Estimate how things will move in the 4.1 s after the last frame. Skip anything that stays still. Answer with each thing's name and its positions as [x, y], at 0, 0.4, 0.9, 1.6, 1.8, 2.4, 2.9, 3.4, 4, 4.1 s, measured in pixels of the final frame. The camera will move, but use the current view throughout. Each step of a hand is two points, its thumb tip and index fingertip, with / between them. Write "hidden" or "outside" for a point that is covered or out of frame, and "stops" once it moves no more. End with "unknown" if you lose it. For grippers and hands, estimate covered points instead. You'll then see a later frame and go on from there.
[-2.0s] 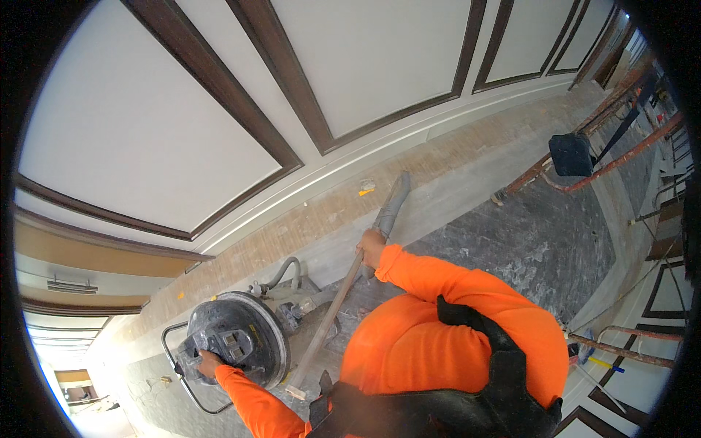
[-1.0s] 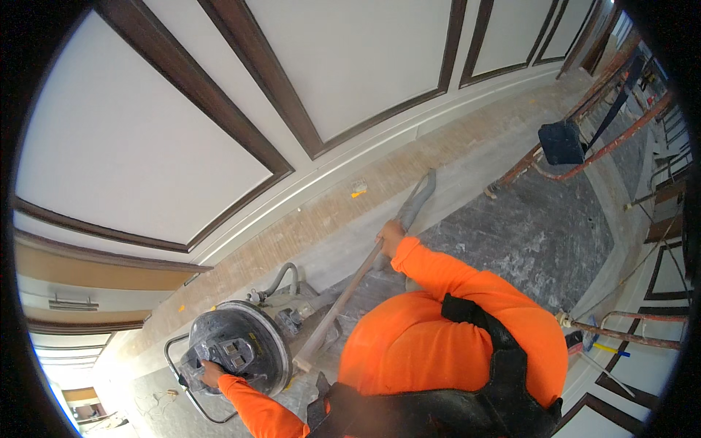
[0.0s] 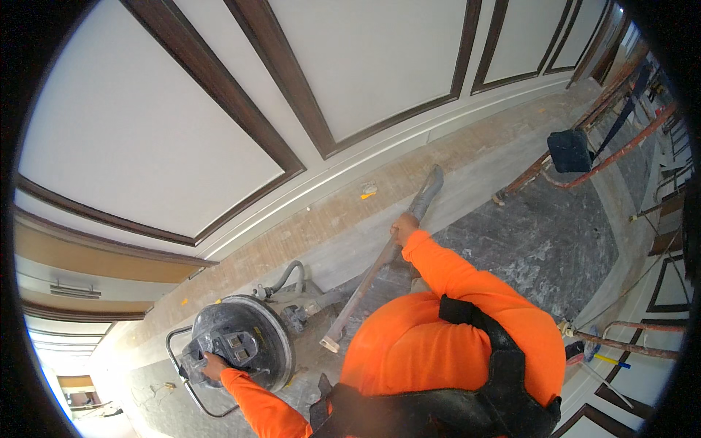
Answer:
metal vacuum wand with grey hose: [383, 257] [352, 281] [395, 252] [403, 251] [428, 234] [428, 241] [394, 239] [434, 213] [469, 203] [467, 204]
right hand: [394, 220]/[393, 222] [365, 254]/[367, 254] [405, 221]/[408, 223] [420, 216]/[422, 218] [445, 202]/[443, 205] [445, 207]/[442, 211] [402, 219]/[408, 219] [444, 188]/[441, 192] [469, 176]/[469, 179] [467, 177]/[468, 180]

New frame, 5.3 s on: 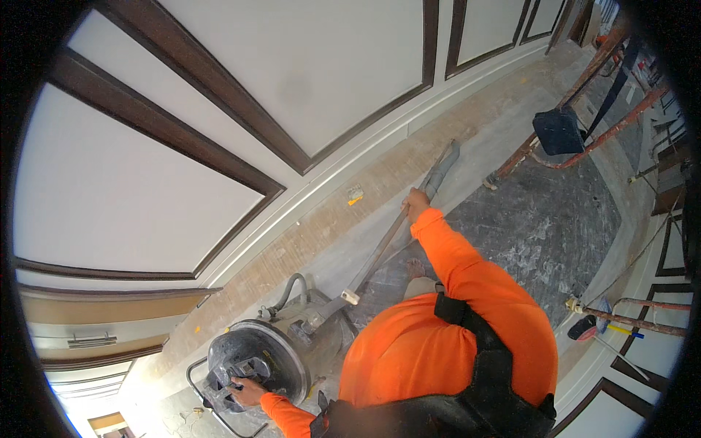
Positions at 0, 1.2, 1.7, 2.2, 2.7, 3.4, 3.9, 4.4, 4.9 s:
metal vacuum wand with grey hose: [400, 219] [411, 248] [397, 255] [389, 271] [391, 282] [350, 298] [342, 323] [330, 334] [321, 333]
left hand: [232, 378]/[229, 389] [370, 298]/[372, 295] [350, 325]/[348, 322] [343, 347]/[339, 346] [337, 356]/[334, 353] [284, 394]/[289, 384] [280, 407]/[284, 401] [281, 413]/[284, 406] [283, 415]/[282, 410]
right hand: [411, 194]/[410, 194] [420, 218]/[420, 219] [417, 219]/[414, 221] [404, 233]/[405, 234] [405, 240]/[406, 242] [359, 261]/[361, 256] [357, 284]/[356, 284] [350, 284]/[354, 283] [340, 283]/[341, 282]

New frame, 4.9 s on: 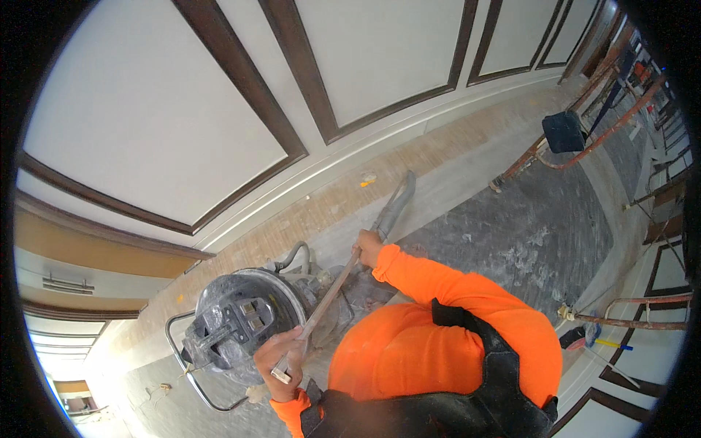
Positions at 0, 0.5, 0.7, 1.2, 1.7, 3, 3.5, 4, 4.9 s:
canister vacuum cleaner: [249, 322] [249, 322] [249, 322] [249, 322] [249, 322] [249, 322] [249, 322] [249, 322] [263, 314]
metal vacuum wand with grey hose: [346, 268] [352, 279] [337, 276] [343, 289] [341, 291] [433, 318] [445, 336] [475, 324] [422, 292]
left hand: [301, 347]/[299, 343] [305, 357]/[304, 354] [292, 361]/[295, 360] [289, 373]/[290, 367] [285, 377]/[286, 372] [420, 420]/[407, 404] [415, 428]/[414, 412] [256, 414]/[244, 406] [198, 385]/[194, 384]
right hand: [362, 234]/[362, 234] [365, 249]/[364, 248] [349, 242]/[348, 242] [358, 254]/[358, 253] [356, 253]/[353, 255] [435, 273]/[425, 278] [465, 294]/[458, 300] [474, 296]/[464, 301] [419, 276]/[416, 281]

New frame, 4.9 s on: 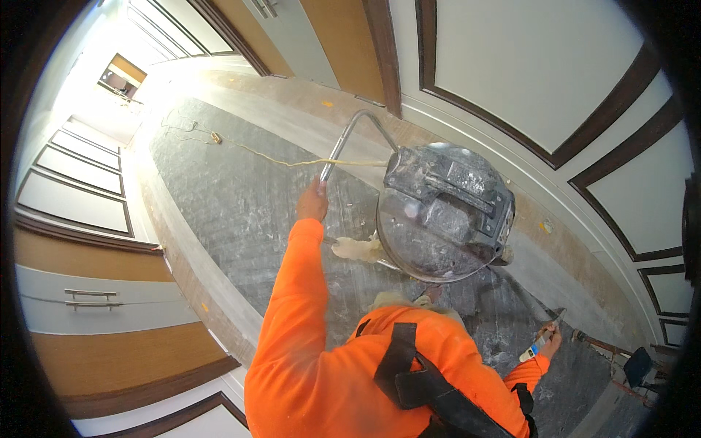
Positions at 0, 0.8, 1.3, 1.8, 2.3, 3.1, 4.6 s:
canister vacuum cleaner: [444, 211] [447, 225] [448, 227] [449, 229] [449, 226] [418, 192] [416, 152]
metal vacuum wand with grey hose: [544, 336] [548, 310] [542, 317] [534, 324] [535, 319] [533, 335] [554, 256]
left hand: [324, 184]/[316, 177] [342, 157]/[333, 153] [347, 149]/[339, 144] [344, 157]/[338, 150] [340, 158]/[336, 152] [314, 140]/[309, 135] [317, 184]/[301, 170]
right hand: [556, 326]/[552, 327] [552, 311]/[548, 311] [551, 318]/[547, 317] [547, 324]/[545, 324] [545, 322]/[543, 321] [539, 327]/[538, 325] [553, 264]/[554, 268]

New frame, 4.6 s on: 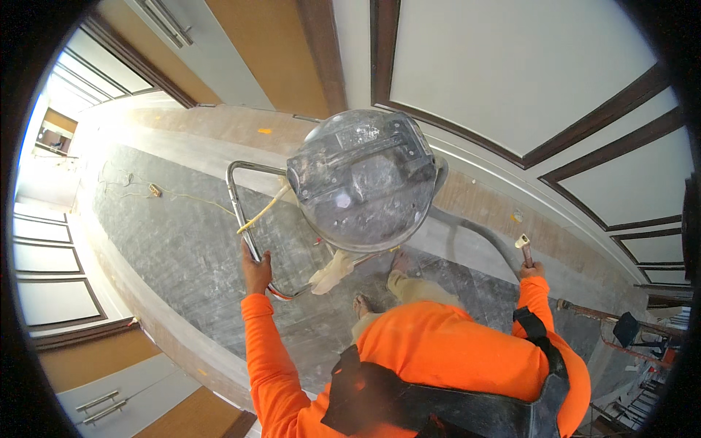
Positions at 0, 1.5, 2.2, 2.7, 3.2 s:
canister vacuum cleaner: [365, 183] [364, 179] [343, 178] [345, 179] [369, 183]
metal vacuum wand with grey hose: [527, 255] [512, 286] [527, 302] [534, 285] [522, 277]
left hand: [267, 254]/[246, 241] [249, 230]/[233, 217] [251, 221]/[235, 202] [252, 209]/[241, 192] [255, 204]/[244, 188]
right hand: [527, 263]/[529, 266] [516, 287]/[517, 292] [529, 292]/[529, 298] [529, 281]/[528, 289] [519, 278]/[517, 279]

